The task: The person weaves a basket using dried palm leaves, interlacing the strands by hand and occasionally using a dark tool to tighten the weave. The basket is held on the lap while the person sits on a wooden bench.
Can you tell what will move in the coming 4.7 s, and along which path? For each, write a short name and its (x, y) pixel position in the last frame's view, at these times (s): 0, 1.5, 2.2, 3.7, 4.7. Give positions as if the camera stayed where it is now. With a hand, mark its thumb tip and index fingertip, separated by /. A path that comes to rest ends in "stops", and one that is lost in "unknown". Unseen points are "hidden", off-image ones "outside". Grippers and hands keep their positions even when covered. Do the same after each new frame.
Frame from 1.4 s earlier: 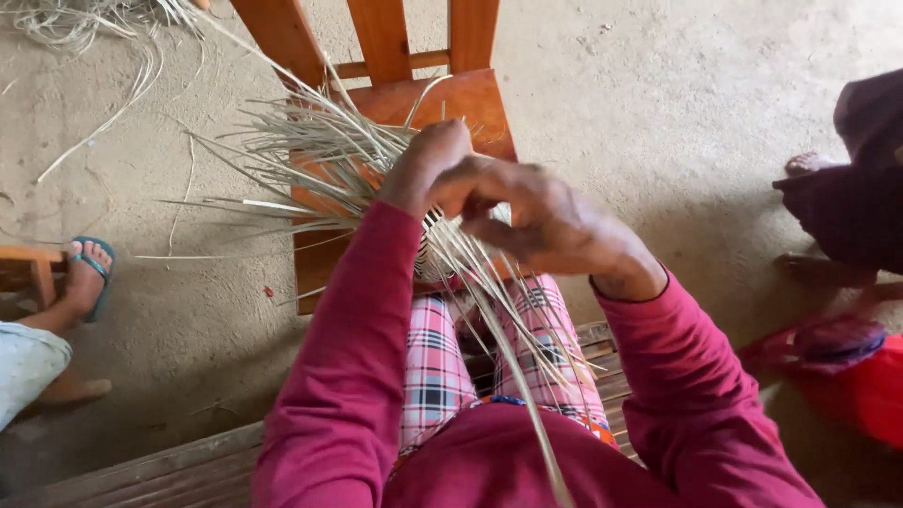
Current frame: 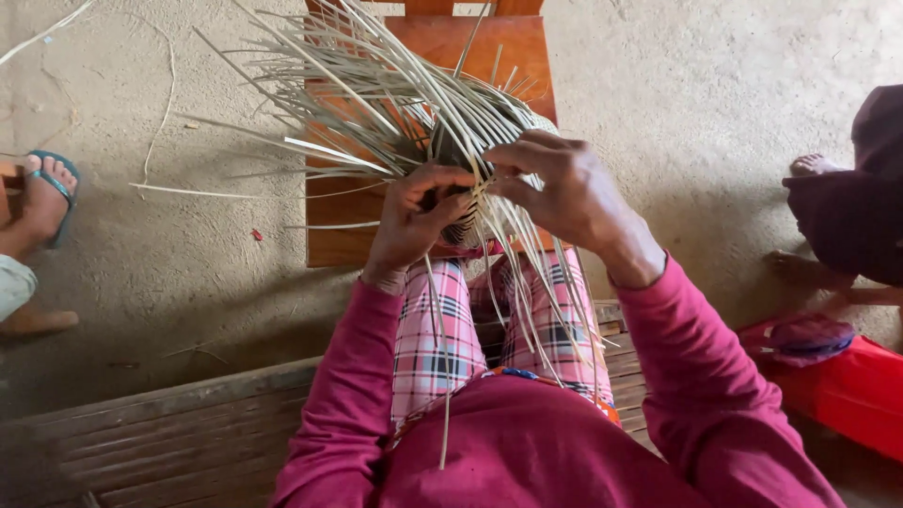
partly woven palm leaf basket: (466, 176) (494, 162) (496, 157) (503, 176) (505, 170)
left hand: (471, 199)/(470, 180) (473, 188)/(455, 182) (472, 193)/(463, 185) (480, 193)/(461, 132) (444, 160)/(445, 147)
right hand: (494, 187)/(486, 172) (514, 222)/(515, 171) (469, 178)/(472, 166) (532, 134)/(543, 101) (457, 228)/(473, 192)

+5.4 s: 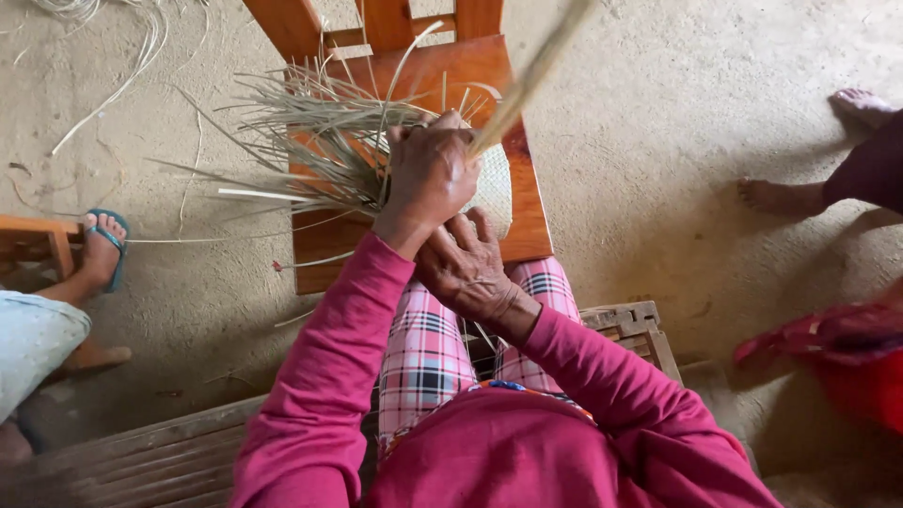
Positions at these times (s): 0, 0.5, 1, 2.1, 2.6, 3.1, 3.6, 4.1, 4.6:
partly woven palm leaf basket: (459, 183) (455, 196) (444, 203) (425, 201) (436, 197) (438, 199) (446, 194) (440, 205) (446, 198)
left hand: (481, 164)/(469, 147) (479, 170)/(467, 164) (415, 209)/(396, 169) (421, 214)/(410, 163) (427, 206)/(426, 168) (424, 200)/(415, 158) (431, 203)/(403, 160) (434, 199)/(413, 156) (438, 200)/(418, 160)
right hand: (416, 248)/(423, 245) (473, 205)/(491, 177) (427, 208)/(408, 169) (424, 231)/(428, 206) (449, 252)/(451, 222) (458, 214)/(461, 205) (478, 189)/(473, 177) (443, 177)/(445, 166) (448, 169)/(457, 157)

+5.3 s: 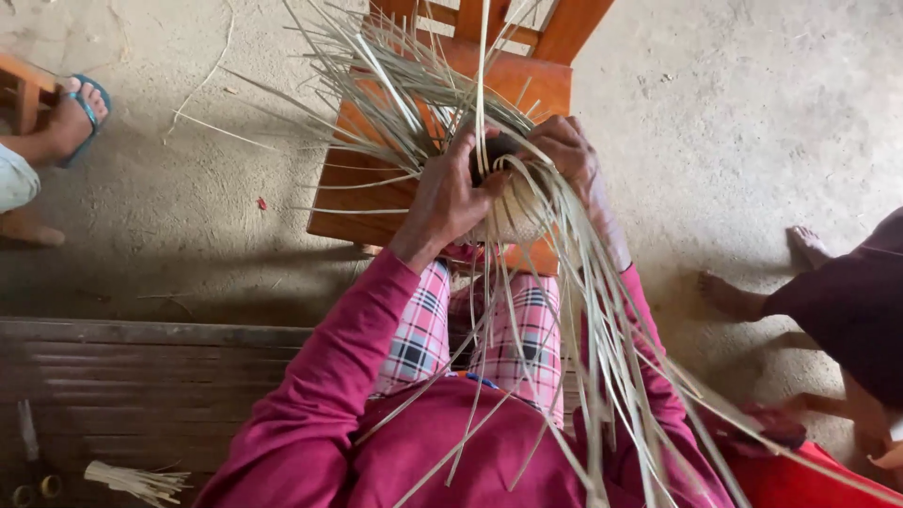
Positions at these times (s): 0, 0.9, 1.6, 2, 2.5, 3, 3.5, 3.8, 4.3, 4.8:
left hand: (508, 176)/(499, 125) (505, 173)/(498, 128) (508, 169)/(492, 124) (513, 168)/(493, 125) (516, 162)/(510, 130) (518, 153)/(510, 137) (513, 161)/(517, 139) (517, 161)/(517, 127) (509, 161)/(520, 122) (508, 158)/(515, 131)
right hand: (515, 186)/(526, 173) (517, 152)/(524, 165) (524, 190)/(527, 192) (521, 167)/(519, 156) (531, 183)/(527, 173) (534, 166)/(537, 164) (536, 167)/(550, 147) (531, 146)/(536, 147) (544, 161)/(544, 156) (543, 137)/(553, 142)

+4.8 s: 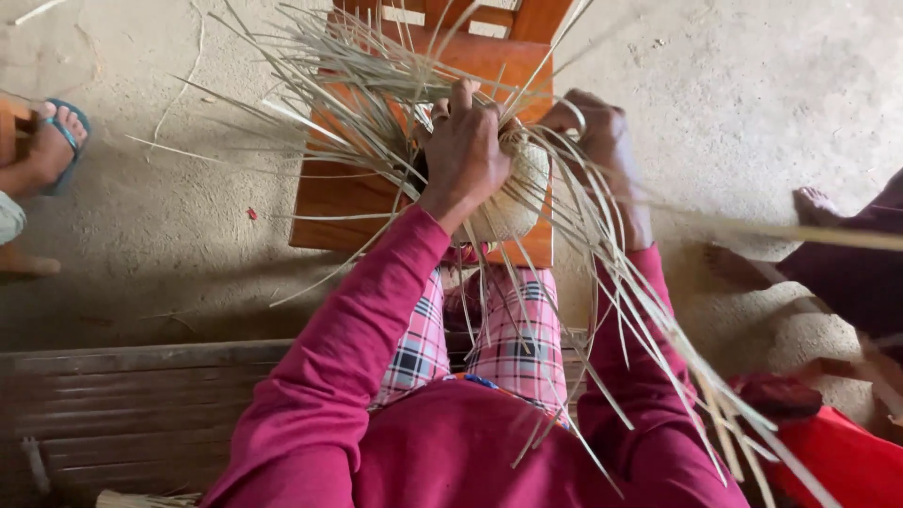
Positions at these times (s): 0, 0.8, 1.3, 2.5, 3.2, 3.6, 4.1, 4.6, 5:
partly woven palm leaf basket: (497, 176) (482, 170) (486, 180) (483, 159) (487, 178) (479, 174) (481, 175) (470, 171) (480, 173)
left hand: (487, 152)/(491, 123) (449, 51)/(446, 50) outside (555, 250)/(559, 224) (471, 150)/(479, 152) (454, 188)/(440, 199) (452, 189)/(447, 184) (454, 185)/(447, 183) (449, 183)/(439, 193)
right hand: (520, 127)/(531, 132) (511, 258)/(470, 250) (650, 352)/(635, 371) (524, 146)/(519, 135) (553, 147)/(530, 129) (539, 162)/(513, 144) (494, 183)/(475, 178) (450, 172)/(452, 160) (445, 151)/(452, 149)

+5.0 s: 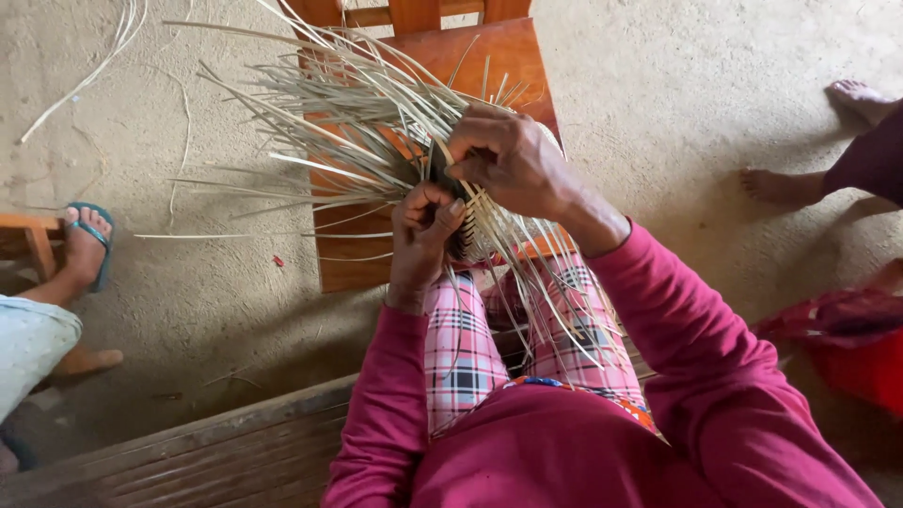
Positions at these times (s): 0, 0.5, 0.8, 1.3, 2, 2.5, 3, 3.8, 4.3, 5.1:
left hand: (462, 200)/(455, 212) (455, 205)/(453, 220) (438, 221)/(439, 208) (439, 176)/(444, 198) (473, 195)/(456, 214) (469, 195)/(465, 211) (472, 200)/(448, 219) (487, 174)/(468, 213) (453, 166)/(462, 205) (524, 129)/(449, 122)
right hand: (451, 171)/(458, 168) (477, 217)/(483, 220) (466, 208)/(483, 221) (466, 211)/(477, 213) (575, 222)/(591, 123) (495, 221)/(479, 206) (389, 9)/(418, 4) (506, 125)/(527, 73) (463, 262)/(478, 205) (452, 262)/(468, 200)

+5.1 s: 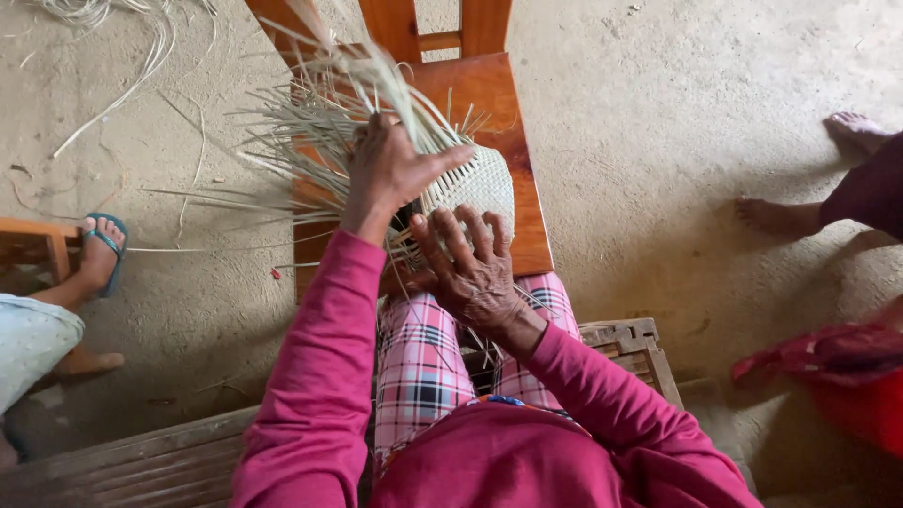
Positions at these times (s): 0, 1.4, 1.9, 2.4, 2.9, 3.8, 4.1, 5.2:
partly woven palm leaf basket: (456, 200) (447, 205) (428, 205) (436, 209) (429, 211) (432, 214) (445, 205) (443, 209)
left hand: (473, 156)/(413, 148) (418, 212)/(409, 187) (421, 215)/(411, 204) (431, 219)/(416, 184) (425, 206)/(429, 169) (429, 206)/(427, 167) (440, 213)/(403, 180) (434, 200)/(416, 168)
right hand: (402, 278)/(414, 220) (429, 201)/(411, 159) (434, 252)/(432, 221) (430, 206)/(429, 185) (444, 225)/(441, 208) (451, 228)/(449, 203) (492, 165)/(487, 145) (430, 174)/(438, 156)

